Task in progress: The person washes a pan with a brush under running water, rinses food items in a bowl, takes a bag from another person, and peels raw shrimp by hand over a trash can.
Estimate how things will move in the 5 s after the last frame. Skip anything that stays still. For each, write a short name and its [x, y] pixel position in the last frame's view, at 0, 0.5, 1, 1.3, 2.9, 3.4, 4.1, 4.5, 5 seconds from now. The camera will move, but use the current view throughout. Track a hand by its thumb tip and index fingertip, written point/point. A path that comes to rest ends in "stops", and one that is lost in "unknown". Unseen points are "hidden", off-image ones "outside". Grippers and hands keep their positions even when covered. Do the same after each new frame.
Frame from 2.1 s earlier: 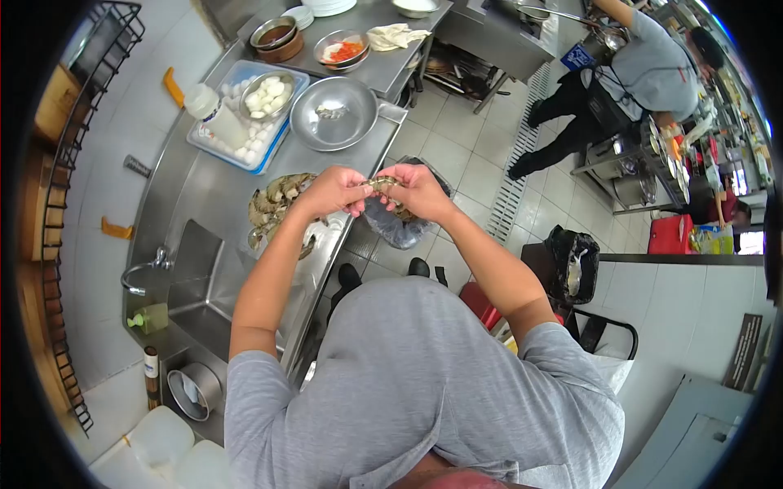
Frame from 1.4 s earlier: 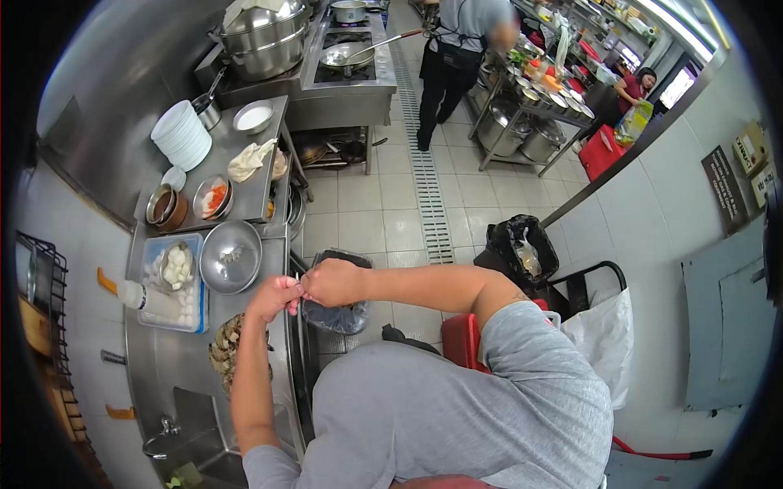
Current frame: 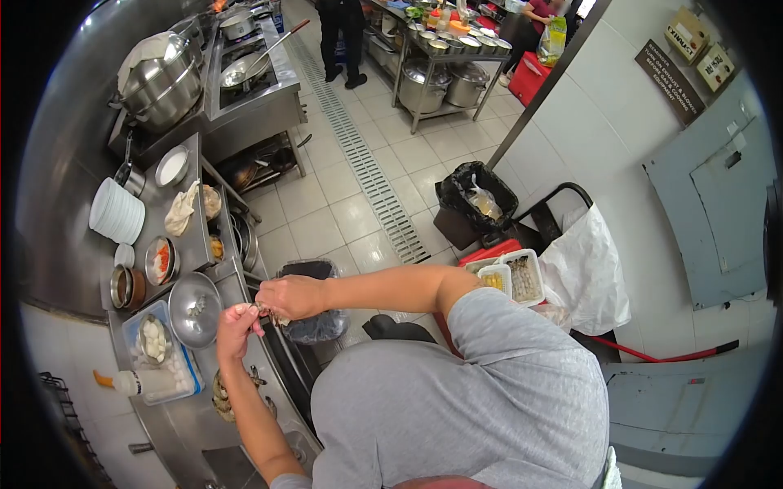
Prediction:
left hand: [254, 308]/[259, 313] [260, 312]/[263, 316] [256, 320]/[258, 324] [249, 316]/[251, 318] [307, 240]/[295, 232] [336, 145]/[330, 142] [477, 58]/[477, 57] [498, 51]/[501, 50] [537, 52]/[538, 52]
right hand: [271, 310]/[269, 305] [282, 307]/[283, 312] [292, 299]/[291, 292] [269, 324]/[257, 306] [462, 204]/[465, 201] [475, 141]/[481, 137] [502, 99]/[507, 107] [535, 91]/[538, 98] [566, 100]/[570, 108]

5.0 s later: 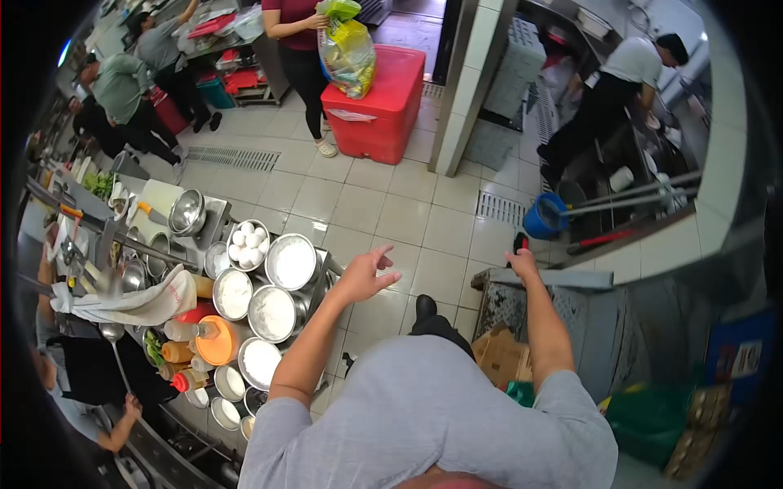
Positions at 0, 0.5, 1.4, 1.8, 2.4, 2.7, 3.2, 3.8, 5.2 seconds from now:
green and yellow plastic bag: [347, 54] [347, 54] [351, 43] [347, 33] outside outside [701, 230] [684, 366] [650, 472]
left hand: [396, 277]/[388, 247] [346, 147]/[324, 138] [346, 39]/[333, 39] [337, 27]/[336, 30] outside outside [755, 210]/[757, 226] [718, 354]/[713, 362] outside
right hand: [503, 253]/[514, 252] [419, 96]/[434, 89] [352, 25]/[348, 17] [345, 10]/[339, 9] outside outside unknown

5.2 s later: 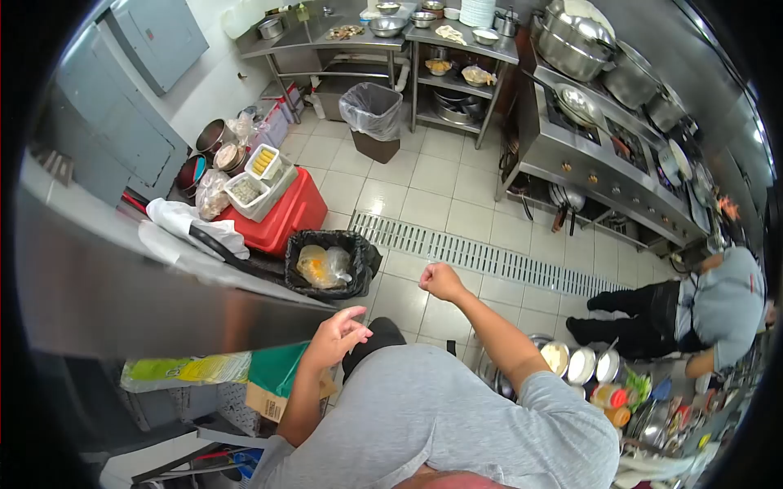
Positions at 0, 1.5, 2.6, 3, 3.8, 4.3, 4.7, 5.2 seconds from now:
left hand: [361, 332]/[361, 312] [270, 28]/[270, 30] [365, 17]/[371, 14] [368, 15]/[371, 17] [368, 18]/[370, 20] [373, 14]/[375, 16] stops
right hand: [421, 284]/[426, 283] [275, 21]/[276, 20] [365, 25]/[370, 26] [363, 15]/[370, 15] [360, 20]/[364, 19] [363, 18]/[368, 15] stops

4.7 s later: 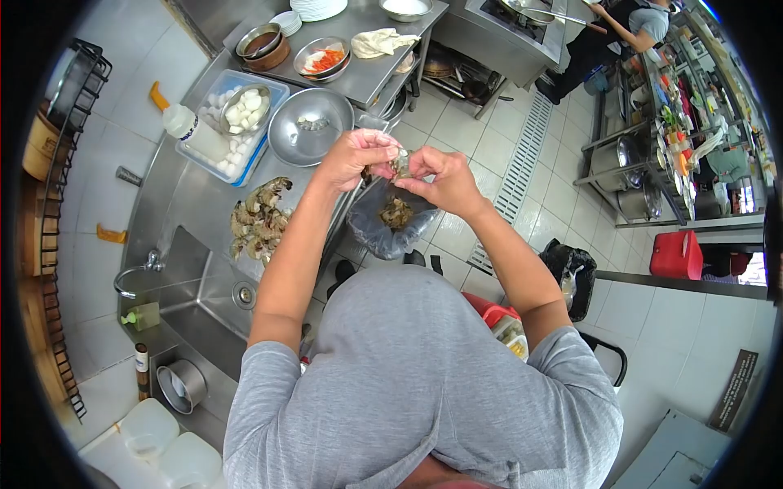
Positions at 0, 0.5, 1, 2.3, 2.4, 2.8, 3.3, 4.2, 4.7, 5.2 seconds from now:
raw shrimp: [400, 164] [403, 159] [428, 164] [396, 178] [392, 180] [394, 183] [415, 185] [312, 129] stops
raw shrimp: [280, 185] [280, 185] [280, 185] [280, 185] [280, 185] [280, 185] [280, 185] [280, 185] [258, 179] [267, 186]
left hand: [394, 150]/[398, 145] [394, 146]/[397, 139] [416, 164]/[417, 157] [388, 176]/[384, 180] [385, 178]/[381, 182] [384, 182]/[378, 182] [389, 172]/[380, 171] [265, 190]/[262, 182] [255, 188]/[253, 175] [265, 187]/[267, 173]
right hand: [402, 183]/[415, 169] [404, 179]/[416, 181] [418, 170]/[420, 163] [411, 200]/[415, 187] [412, 202]/[413, 179] [393, 189]/[404, 188] [410, 186]/[422, 191] [335, 165]/[339, 166] [311, 194]/[313, 180] [273, 208]/[273, 189]

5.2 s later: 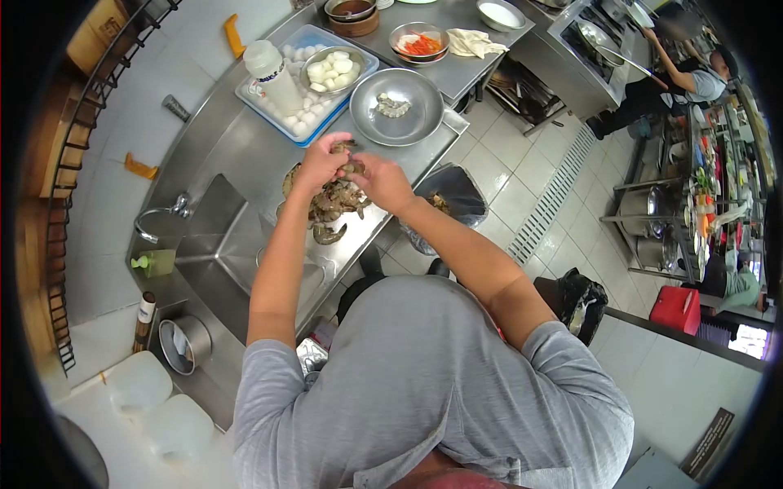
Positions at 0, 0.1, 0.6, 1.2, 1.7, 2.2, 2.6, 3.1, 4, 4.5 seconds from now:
raw shrimp: [347, 155] [355, 164] [443, 175] [471, 190] [475, 192] [482, 185] [492, 190] [497, 188] [511, 180] [524, 187]
left hand: [347, 156]/[350, 141] [353, 157]/[357, 149] [434, 180]/[426, 185] [472, 187]/[462, 195] [476, 193]/[468, 198] [478, 184]/[475, 188] [483, 183]/[485, 187] [487, 172]/[492, 176] [489, 163]/[494, 164] [508, 179]/[511, 182]
right hand: [354, 180]/[357, 160] [361, 175]/[361, 162] [451, 186]/[448, 180] [481, 197]/[482, 181] [484, 198]/[488, 194] [494, 196]/[486, 190] [506, 197]/[497, 194] [503, 216]/[513, 202] [501, 216]/[513, 213] [521, 191]/[522, 182]

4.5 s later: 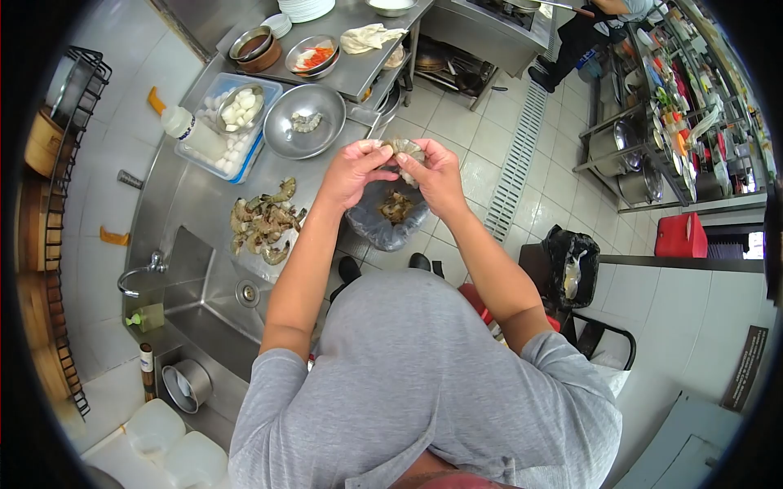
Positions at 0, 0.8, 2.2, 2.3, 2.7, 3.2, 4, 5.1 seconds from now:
raw shrimp: [407, 152] [393, 156] [397, 172] [399, 177] [416, 176] [410, 179] [316, 120] [292, 134]
raw shrimp: [286, 189] [286, 189] [286, 189] [286, 189] [286, 189] [286, 189] [286, 189] [340, 169]
left hand: [386, 149]/[392, 151] [379, 150]/[385, 155] [391, 161]/[378, 166] [391, 163]/[378, 166] [395, 176]/[395, 167] [396, 182]/[393, 183] [336, 191]/[328, 182] [320, 181]/[325, 179]
right hand: [401, 156]/[404, 148] [399, 193]/[404, 180] [400, 182]/[413, 184] [404, 184]/[417, 186] [418, 181]/[429, 187] [411, 185]/[424, 188] [325, 113]/[330, 115] [336, 181]/[337, 162]

